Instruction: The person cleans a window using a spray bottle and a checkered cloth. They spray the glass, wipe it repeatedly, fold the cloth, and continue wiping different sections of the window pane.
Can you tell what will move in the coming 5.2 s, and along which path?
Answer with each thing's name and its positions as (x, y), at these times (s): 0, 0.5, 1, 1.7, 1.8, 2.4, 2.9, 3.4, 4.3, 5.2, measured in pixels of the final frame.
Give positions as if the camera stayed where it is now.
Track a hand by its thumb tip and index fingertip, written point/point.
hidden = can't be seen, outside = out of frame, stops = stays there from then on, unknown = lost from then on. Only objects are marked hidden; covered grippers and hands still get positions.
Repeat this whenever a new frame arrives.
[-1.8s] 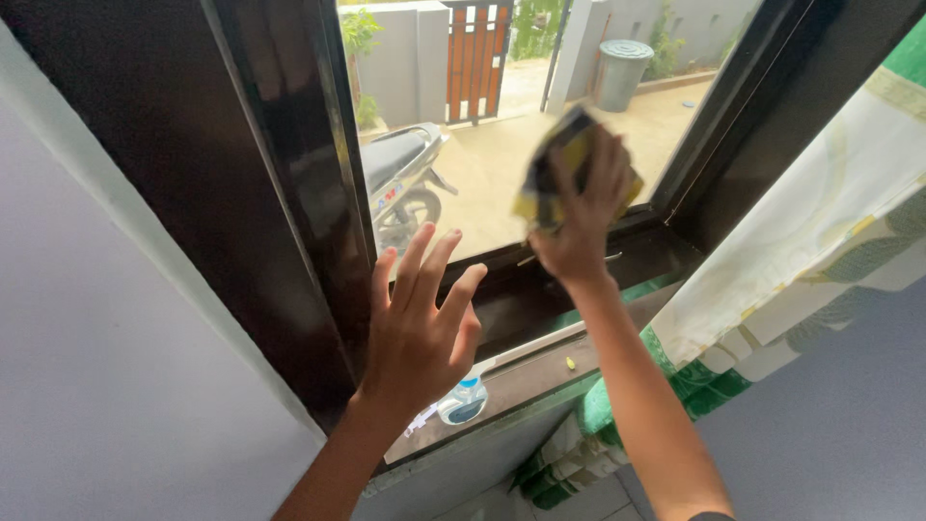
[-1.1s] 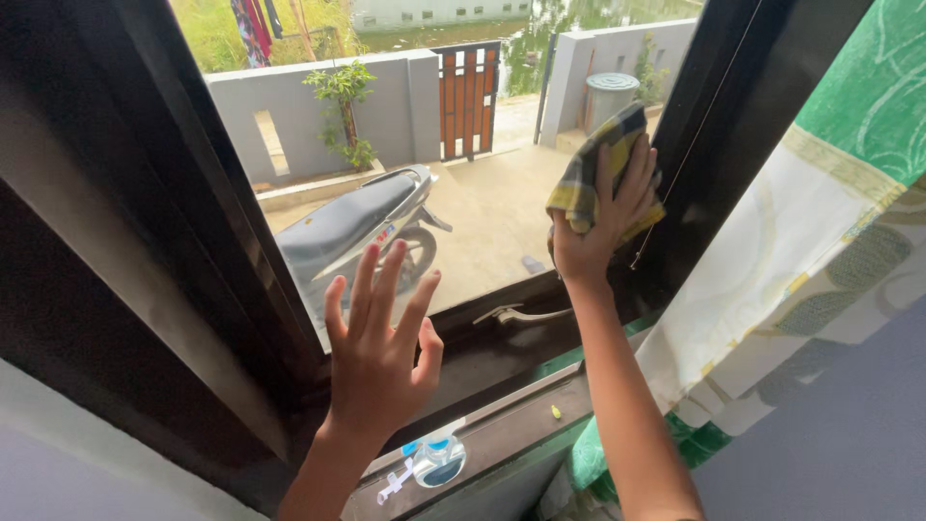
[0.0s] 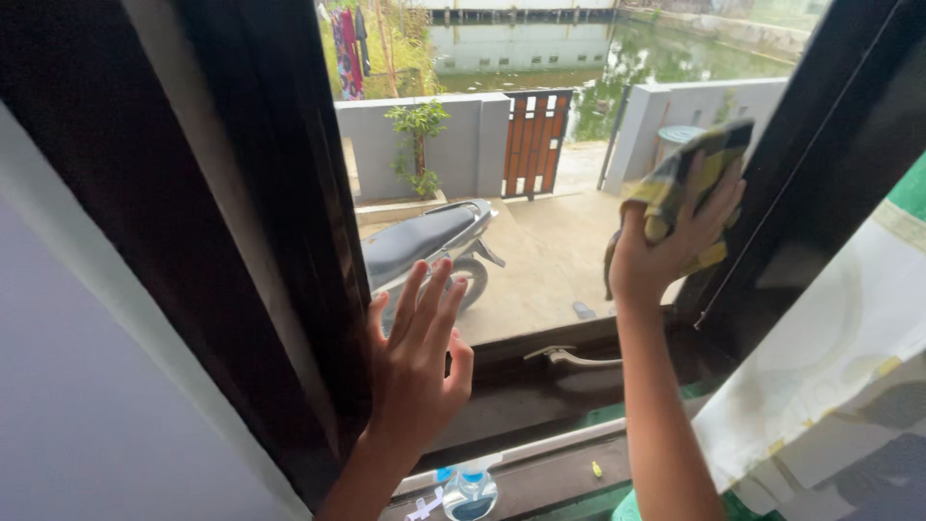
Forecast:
yellow and black checkered cloth: (683, 198) (444, 109) outside outside outside outside outside outside (620, 15) (496, 163)
left hand: (448, 336)/(458, 280) (369, 259)/(365, 209) (363, 154)/(354, 91) outside outside outside (348, 37)/outside (382, 143)/(363, 74) (351, 172)/(344, 106) (347, 224)/(348, 162)
right hand: (628, 198)/(693, 155) (390, 177)/(352, 105) (375, 40)/outside outside outside outside outside outside (560, 69)/outside (458, 205)/(454, 149)

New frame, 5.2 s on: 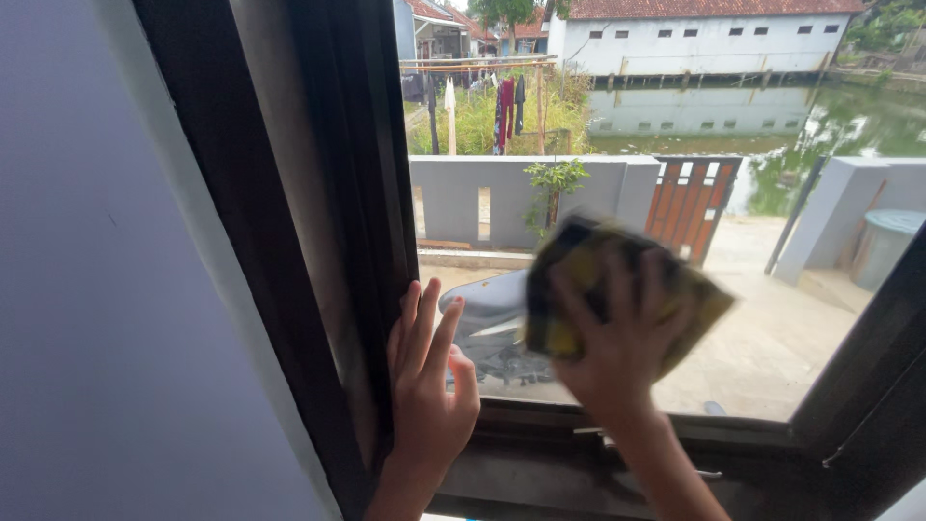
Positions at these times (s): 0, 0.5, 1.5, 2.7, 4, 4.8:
yellow and black checkered cloth: (619, 297) (731, 303) (702, 337) (661, 351) (571, 419) (459, 416)
left hand: (450, 351)/(458, 299) (435, 411)/(443, 357) (416, 428)/(432, 378) (438, 444)/(454, 397) (351, 515)/(352, 467) (365, 510)/(372, 468)
right hand: (570, 330)/(572, 281) (636, 313)/(699, 268) (632, 350)/(689, 311) (604, 389)/(618, 332) (525, 401)/(563, 386) (428, 441)/(436, 393)

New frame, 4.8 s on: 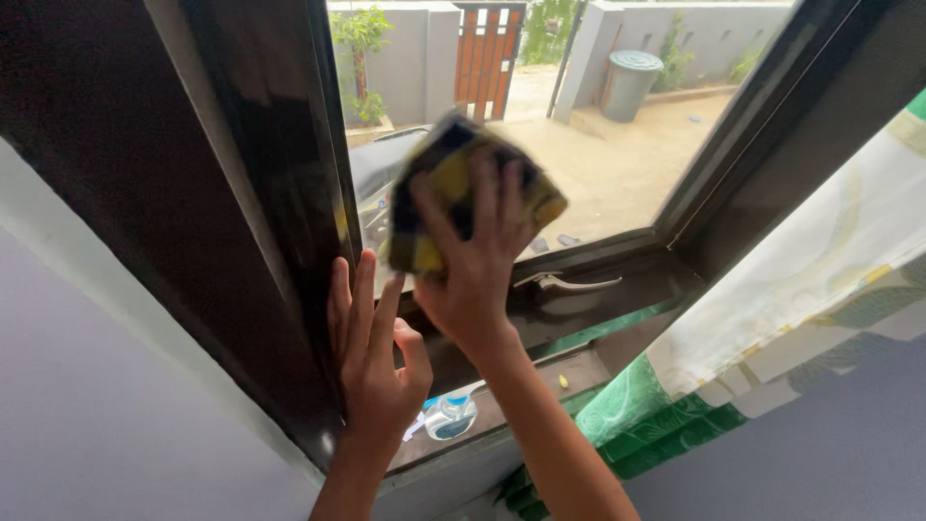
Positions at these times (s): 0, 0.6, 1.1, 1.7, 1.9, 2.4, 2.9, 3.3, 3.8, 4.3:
yellow and black checkered cloth: (470, 198) (507, 174) (637, 122) (680, 157) (435, 240) outside outside outside outside outside
left hand: (392, 323)/(397, 274) (392, 327)/(400, 278) (393, 323)/(402, 272) (402, 310)/(411, 264) (412, 294)/(402, 274) (420, 161)/(413, 92) outside outside outside (394, 27)/outside
right hand: (436, 240)/(448, 177) (475, 222)/(478, 165) (571, 150)/(613, 101) (611, 168)/(678, 128) (414, 290)/(395, 235) outside outside outside outside outside

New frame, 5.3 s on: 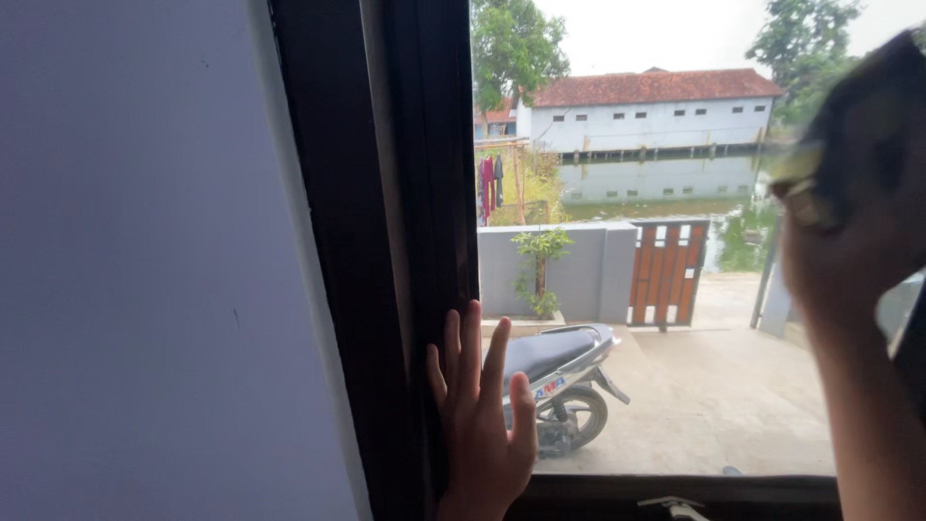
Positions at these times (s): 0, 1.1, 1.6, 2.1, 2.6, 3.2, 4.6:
yellow and black checkered cloth: (861, 145) (824, 303) (842, 292) (608, 331) (675, 214) (691, 200) (646, 93)
left hand: (515, 382)/(500, 323) (524, 460)/(518, 413) (538, 442)/(540, 400) (512, 390)/(523, 347) (517, 396)/(523, 341) (508, 395)/(510, 344) (491, 255)/(485, 185)
right hand: (768, 193)/(822, 144) (741, 353)/(738, 305) (749, 326)/(760, 280) (610, 371)/(565, 338) (633, 283)/(614, 226) (633, 274)/(635, 208) (609, 157)/(614, 81)

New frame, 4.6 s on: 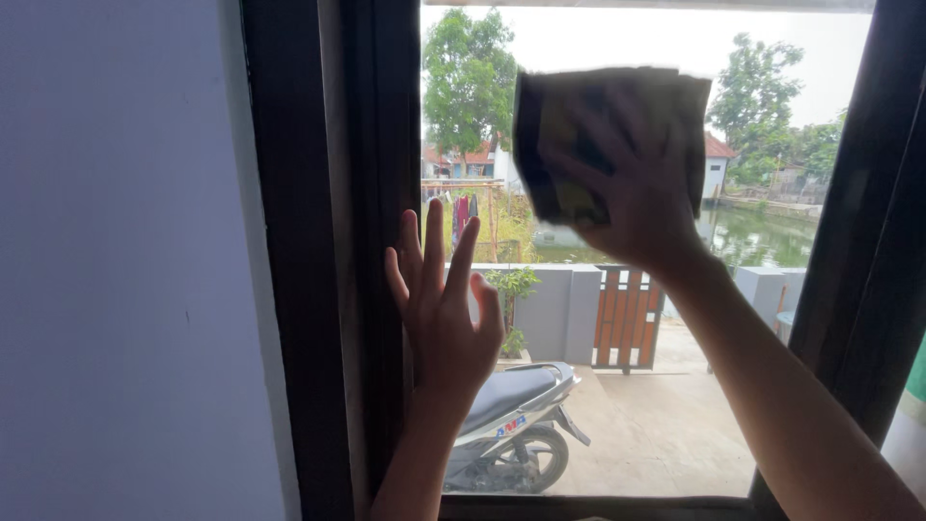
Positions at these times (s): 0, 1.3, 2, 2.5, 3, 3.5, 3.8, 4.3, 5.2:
yellow and black checkered cloth: (611, 148) outside (571, 183) (634, 298) (601, 409) (737, 382) (665, 426) (678, 441) (804, 110)
left hand: (476, 282)/(473, 219) (365, 245)/(330, 199) (423, 442)/(408, 390) (420, 513)/(408, 457) (451, 504)/(438, 454) (476, 498)/(463, 453) (505, 494)/(502, 458) (528, 506)/(541, 463) (555, 299)/(568, 247)
right hand: (578, 199)/(584, 136) outside (525, 290)/(486, 237) (590, 354)/(571, 318) (578, 445)/(567, 414) (678, 391)/(701, 359) (623, 449)/(630, 413) (631, 475)/(629, 440) (773, 120)/(794, 101)

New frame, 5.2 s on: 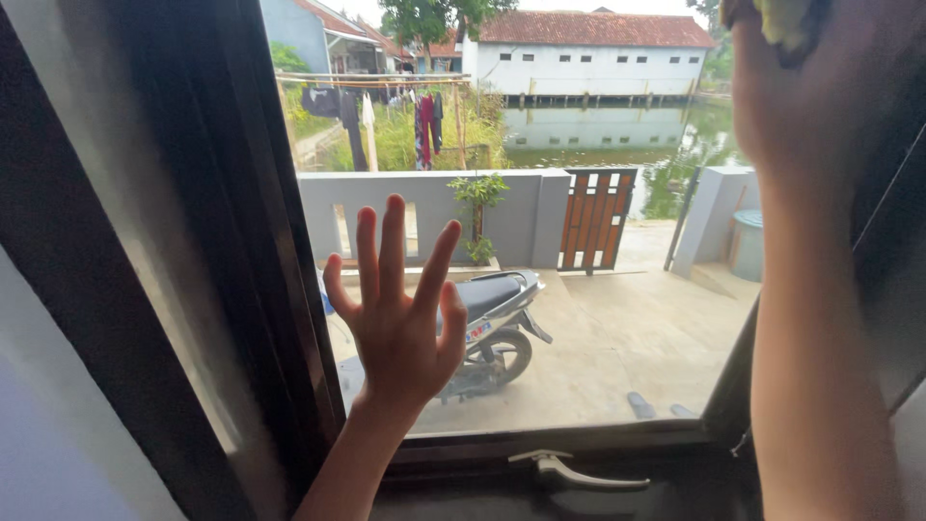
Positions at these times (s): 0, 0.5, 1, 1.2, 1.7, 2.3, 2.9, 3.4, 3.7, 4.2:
yellow and black checkered cloth: (789, 22) (710, 132) (698, 205) (687, 188) outside outside (524, 289) (428, 397) (338, 435) (497, 391)
left hand: (445, 288)/(452, 226) (452, 264)/(455, 203) (450, 268)/(452, 207) (450, 262)/(441, 198) (428, 258)/(398, 188) (368, 326)/(344, 262) outside outside outside (303, 506)/(312, 500)
right hand: (743, 37)/(777, 6) (627, 182)/(658, 119) (614, 237)/(638, 183) (606, 227)/(631, 168) outside outside (458, 319)/(511, 265) (397, 439)/(378, 383) (311, 490)/(283, 430) (488, 452)/(441, 389)

